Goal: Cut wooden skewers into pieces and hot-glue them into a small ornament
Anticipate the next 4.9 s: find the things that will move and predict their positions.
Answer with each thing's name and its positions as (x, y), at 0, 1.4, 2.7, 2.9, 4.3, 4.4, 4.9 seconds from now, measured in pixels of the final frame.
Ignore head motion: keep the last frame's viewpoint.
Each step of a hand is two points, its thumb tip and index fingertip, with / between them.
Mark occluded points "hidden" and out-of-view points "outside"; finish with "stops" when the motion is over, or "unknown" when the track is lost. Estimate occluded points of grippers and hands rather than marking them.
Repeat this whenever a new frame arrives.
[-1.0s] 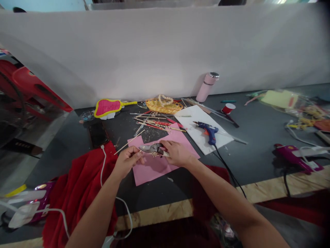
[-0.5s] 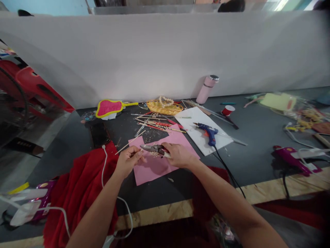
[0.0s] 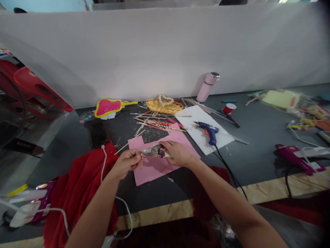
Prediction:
metal cutting shears: (156, 151) (156, 148) (158, 151) (156, 151) (179, 139) stops
left hand: (142, 155)/(140, 160) (141, 152)/(140, 157) (142, 155)/(138, 160) (141, 154)/(137, 159) (149, 158)/(149, 158) (149, 159)/(150, 159) (151, 160)/(151, 161)
right hand: (166, 155)/(159, 144) (165, 154)/(160, 142) (167, 155)/(160, 143) (165, 154)/(161, 145) (157, 155)/(153, 152) (156, 156)/(155, 155) (157, 159)/(157, 162)

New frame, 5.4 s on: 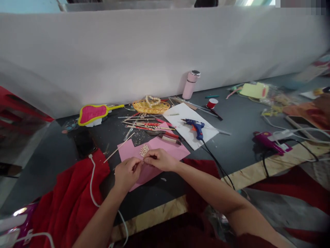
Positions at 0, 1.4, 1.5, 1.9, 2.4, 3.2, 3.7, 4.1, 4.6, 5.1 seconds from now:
blue hot glue gun: (196, 126) (196, 126) (197, 127) (201, 126) (224, 132) (218, 137) (218, 134) (214, 127) (217, 129) (222, 131)
left hand: (141, 163)/(141, 164) (121, 155)/(124, 147) (122, 155)/(126, 148) (126, 156)/(129, 151) (129, 157)/(132, 152) (130, 157)/(134, 154) (130, 157)/(134, 154) (129, 157)/(134, 153) (129, 157)/(134, 153) (127, 158)/(133, 152)
right hand: (145, 160)/(144, 163) (189, 132)/(189, 129) (196, 131)/(198, 128) (200, 128)/(202, 132) (212, 134)/(211, 133) (210, 138)/(214, 137) (209, 137)/(213, 136) (209, 136)/(214, 131) (213, 138)/(217, 133) (214, 136)/(218, 133)

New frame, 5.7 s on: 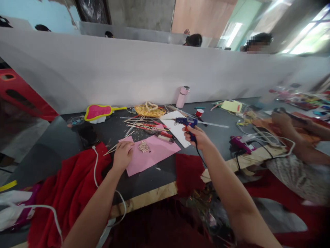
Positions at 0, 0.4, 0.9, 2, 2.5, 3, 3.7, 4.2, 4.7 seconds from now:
blue hot glue gun: (189, 125) (169, 132) (171, 131) (158, 135) (153, 140) stops
left hand: (132, 149)/(135, 145) (140, 148)/(144, 143) (140, 150)/(145, 147) (132, 144)/(132, 143) (134, 145)/(133, 143) stops
right hand: (188, 127)/(186, 128) (170, 134)/(167, 135) (172, 134)/(169, 135) (161, 137)/(158, 141) (156, 142)/(154, 146) stops

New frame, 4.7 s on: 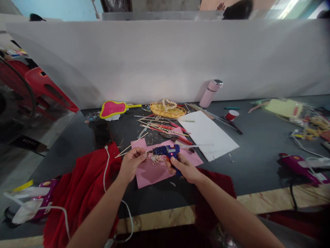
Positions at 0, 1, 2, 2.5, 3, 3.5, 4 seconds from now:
blue hot glue gun: (169, 152) (169, 152) (169, 152) (170, 152) (203, 130) (205, 136) (207, 137)
right hand: (172, 158)/(170, 160) (173, 158)/(170, 160) (173, 158)/(169, 160) (174, 155)/(169, 159) (206, 132)/(200, 137) (210, 134)/(215, 141) (164, 157)/(161, 157)

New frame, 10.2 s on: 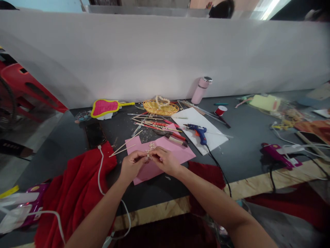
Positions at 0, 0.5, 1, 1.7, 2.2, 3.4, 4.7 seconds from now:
blue hot glue gun: (199, 131) (199, 131) (199, 131) (199, 131) (199, 131) (199, 131) (170, 149)
small wooden ornament piece: (148, 156) (148, 156) (149, 154) (149, 155) (147, 154) (146, 153) (143, 150)
left hand: (147, 158)/(148, 156) (148, 159)/(148, 156) (148, 157)/(150, 157) (148, 157)/(150, 158) (147, 155)/(149, 155) (146, 156)/(147, 155) (143, 151)/(144, 152)
right hand: (152, 157)/(149, 156) (151, 158)/(149, 156) (151, 157)/(149, 155) (152, 157)/(147, 154) (156, 153)/(150, 149) (201, 136)/(205, 136) (171, 156)/(167, 162)

